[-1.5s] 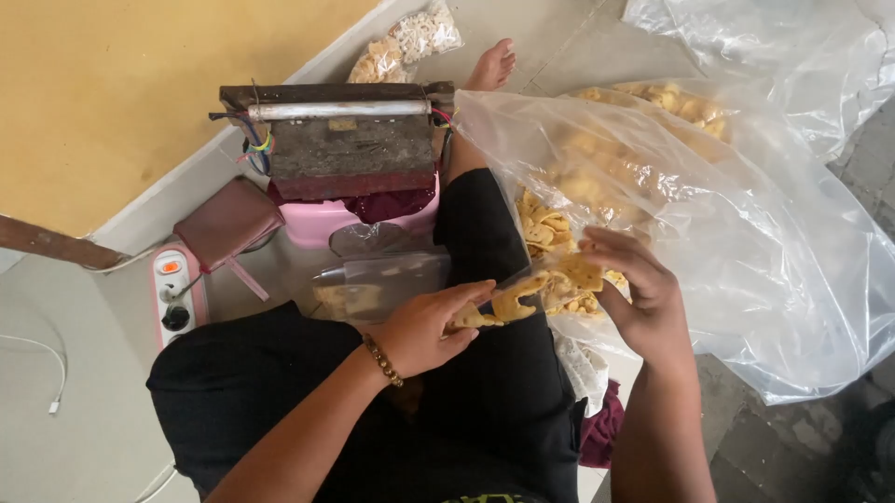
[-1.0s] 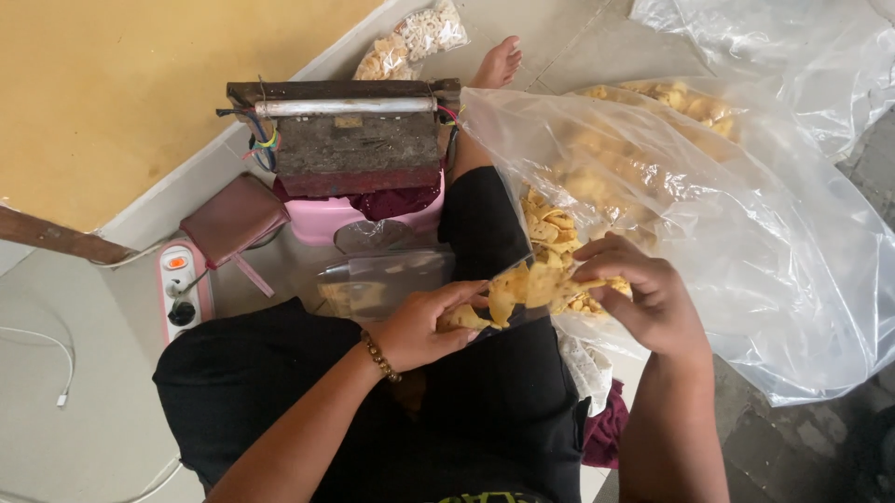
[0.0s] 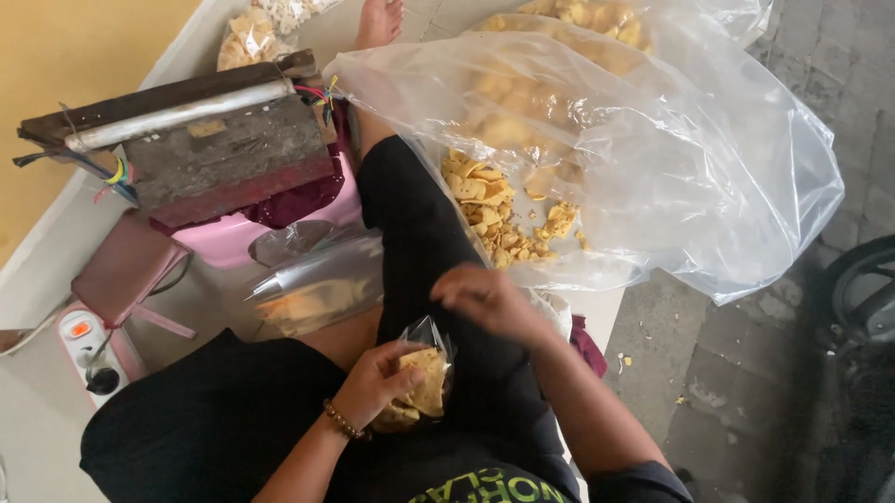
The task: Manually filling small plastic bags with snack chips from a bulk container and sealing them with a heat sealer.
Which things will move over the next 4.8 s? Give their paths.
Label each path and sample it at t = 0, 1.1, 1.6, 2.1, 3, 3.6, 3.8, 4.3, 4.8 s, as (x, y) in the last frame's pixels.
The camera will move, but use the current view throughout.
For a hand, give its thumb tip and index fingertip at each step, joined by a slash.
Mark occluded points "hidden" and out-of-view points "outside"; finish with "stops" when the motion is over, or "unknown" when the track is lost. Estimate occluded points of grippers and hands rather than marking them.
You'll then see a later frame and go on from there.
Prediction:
small clear plastic bag: (417, 377) (291, 304) (256, 308) (335, 302) (359, 329) (346, 315) (343, 311) (327, 308) (328, 275)
pinch of small chip pieces: hidden (546, 226) (552, 226) (539, 223) (340, 281) hidden hidden hidden hidden
left hand: (419, 378)/(427, 353) (304, 348)/(300, 291) (275, 353)/(260, 290) (356, 341)/(326, 274) (368, 316)/(385, 271) (341, 301)/(346, 256) (324, 308)/(329, 247) (303, 295)/(303, 268) (263, 263)/(257, 247)
right hand: (447, 303)/(443, 303) (520, 258)/(519, 244) (544, 237)/(545, 230) (527, 234)/(528, 210) (384, 311)/(362, 289) (396, 259)/(398, 211) (399, 258)/(392, 254) (409, 248)/(402, 244) (393, 234)/(393, 233)

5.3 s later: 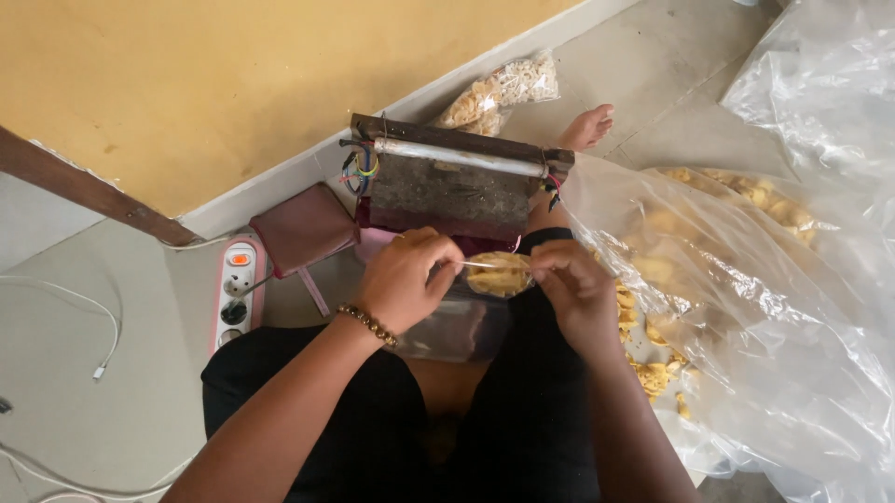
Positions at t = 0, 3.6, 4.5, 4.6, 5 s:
handful of large yellow chips: hidden hidden (600, 298) (610, 292) (664, 325)
left hand: (452, 267)/(453, 268) (47, 300)/(72, 294) (420, 335)/(408, 299) (414, 329)/(414, 293) (415, 315)/(419, 295)
right hand: (530, 273)/(530, 266) (528, 372)/(521, 347) (591, 310)/(613, 285) (597, 312)/(620, 294) (644, 338)/(656, 336)

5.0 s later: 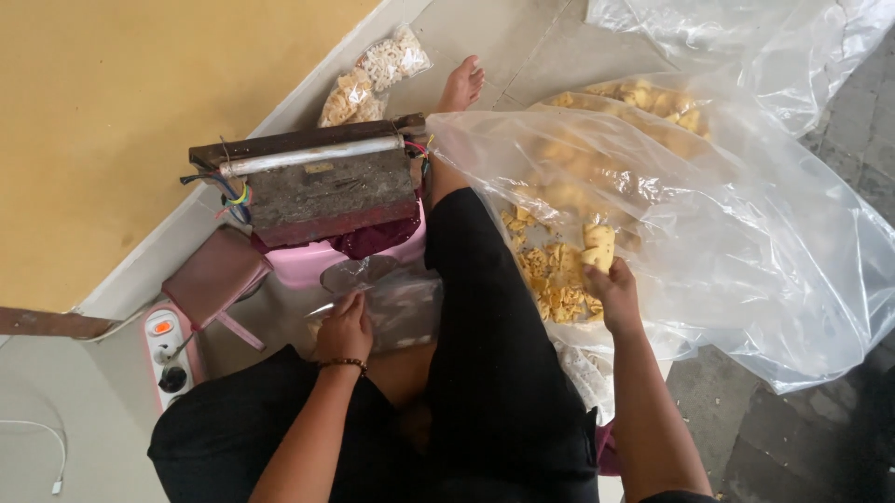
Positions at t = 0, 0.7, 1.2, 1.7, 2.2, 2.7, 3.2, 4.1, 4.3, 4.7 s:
small clear plastic bag: (378, 305) (347, 370) (343, 369) (373, 357) (375, 344) (381, 344) (431, 344) (464, 412) (467, 415) (446, 374)
handful of large yellow chips: (597, 249) (480, 323) (386, 362) (408, 358) (427, 345) (397, 347) (424, 330) (463, 416) (460, 422) (442, 399)
left hand: (363, 317)/(363, 297) (344, 351)/(335, 296) (328, 356)/(346, 354) (372, 373)/(389, 333) (372, 369)/(385, 320) (386, 360)/(390, 302) (403, 400)/(406, 348) (456, 448)/(461, 402) (467, 443)/(472, 397) (435, 408)/(446, 351)
right hand: (582, 267)/(595, 262) (480, 367)/(492, 332) (411, 384)/(413, 364) (418, 379)/(417, 338) (429, 371)/(426, 327) (396, 371)/(377, 354) (480, 308)/(465, 281) (474, 378)/(469, 370) (483, 362)/(476, 357) (544, 321)/(551, 289)

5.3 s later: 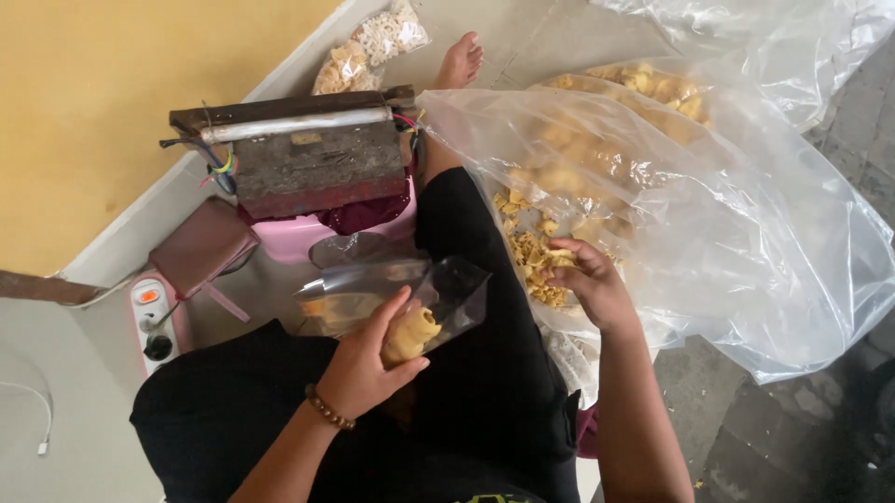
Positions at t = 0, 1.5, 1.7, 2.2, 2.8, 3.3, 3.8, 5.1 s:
small clear plastic bag: (427, 314) (389, 337) (382, 330) (370, 314) (404, 293) (401, 305) (379, 300) (388, 283)
handful of large yellow chips: (410, 335) (395, 366) (390, 361) (382, 342) (409, 323) (408, 341) (392, 337) (381, 315)
pinch of small chip pieces: (559, 260) (388, 317) (378, 309) (364, 287) (393, 275) (389, 291) (370, 289) hidden
left hand: (421, 363)/(405, 292) (390, 375)/(386, 321) (383, 370)/(381, 318) (379, 360)/(374, 297) (409, 343)/(400, 292) (401, 341)/(400, 287) (382, 331)/(384, 278) (393, 323)/(383, 262)
right hand: (556, 277)/(551, 246) (513, 256)/(501, 226) (520, 248)/(509, 238) (553, 243)/(549, 228) (547, 279)/(543, 266) (563, 263)/(570, 249) (604, 225)/(608, 215) (545, 205)/(536, 201)

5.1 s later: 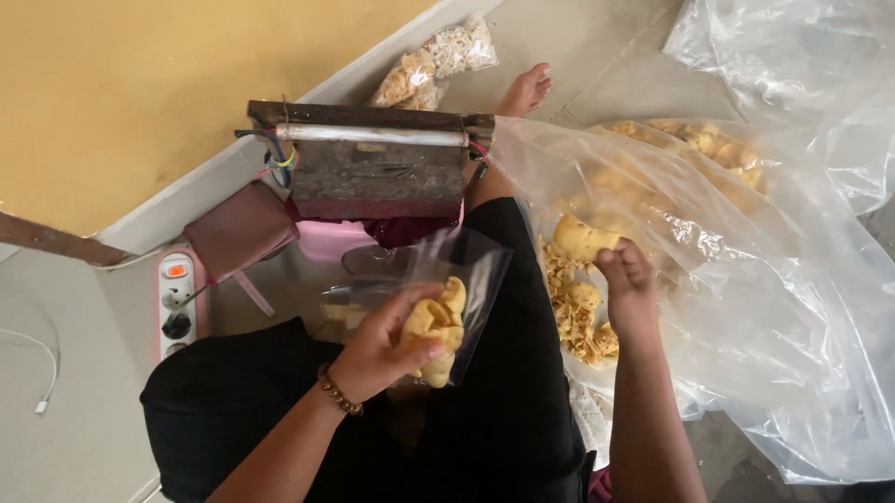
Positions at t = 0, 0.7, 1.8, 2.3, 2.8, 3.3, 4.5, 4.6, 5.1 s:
small clear plastic bag: (445, 310) (448, 374) (484, 394) (464, 433) (449, 358) (432, 368) (411, 383) (412, 374) (407, 254)
handful of large yellow chips: (432, 342) (421, 404) (454, 442) (453, 474) hidden hidden hidden hidden hidden
curled yellow chip: (585, 239) (476, 359) (489, 368) (468, 412) hidden hidden hidden hidden hidden
left hand: (445, 354)/(441, 287) (450, 393)/(458, 314) (489, 389)/(500, 356) (455, 472)/(473, 414) (445, 411)/(439, 330) (428, 423)/(418, 340) (360, 350)/(371, 336) (361, 356)/(375, 332) (365, 194)/(370, 200)
right hand: (609, 255)/(599, 248) (523, 358)/(485, 311) (563, 308)/(559, 302) (571, 328)/(580, 313) (587, 294)/(589, 290) (532, 363)/(499, 330) (478, 355)/(474, 351) (468, 362)/(472, 356) (458, 186)/(451, 187)

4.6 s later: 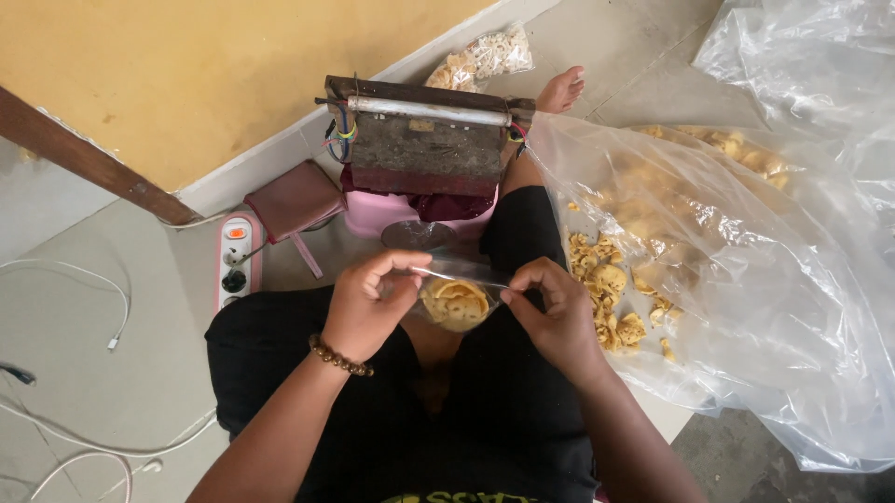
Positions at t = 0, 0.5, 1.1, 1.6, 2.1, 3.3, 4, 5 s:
small clear plastic bag: (456, 299) (450, 210) (439, 188) (442, 261) (418, 313) hidden hidden hidden
large plastic sack of chips: (727, 279) (727, 279) (727, 279) (727, 279) (727, 279) (727, 279) (681, 281) (697, 254)
left hand: (413, 281)/(427, 260) (418, 155)/(421, 160) (409, 130)/(407, 134) (433, 224)/(436, 221) (349, 276)/(361, 268) unknown
right hand: (504, 294)/(509, 286) (499, 152)/(493, 153) (485, 136)/(484, 139) (456, 211)/(453, 194) (442, 339)/(440, 294) (551, 301)/(591, 229) outside unknown

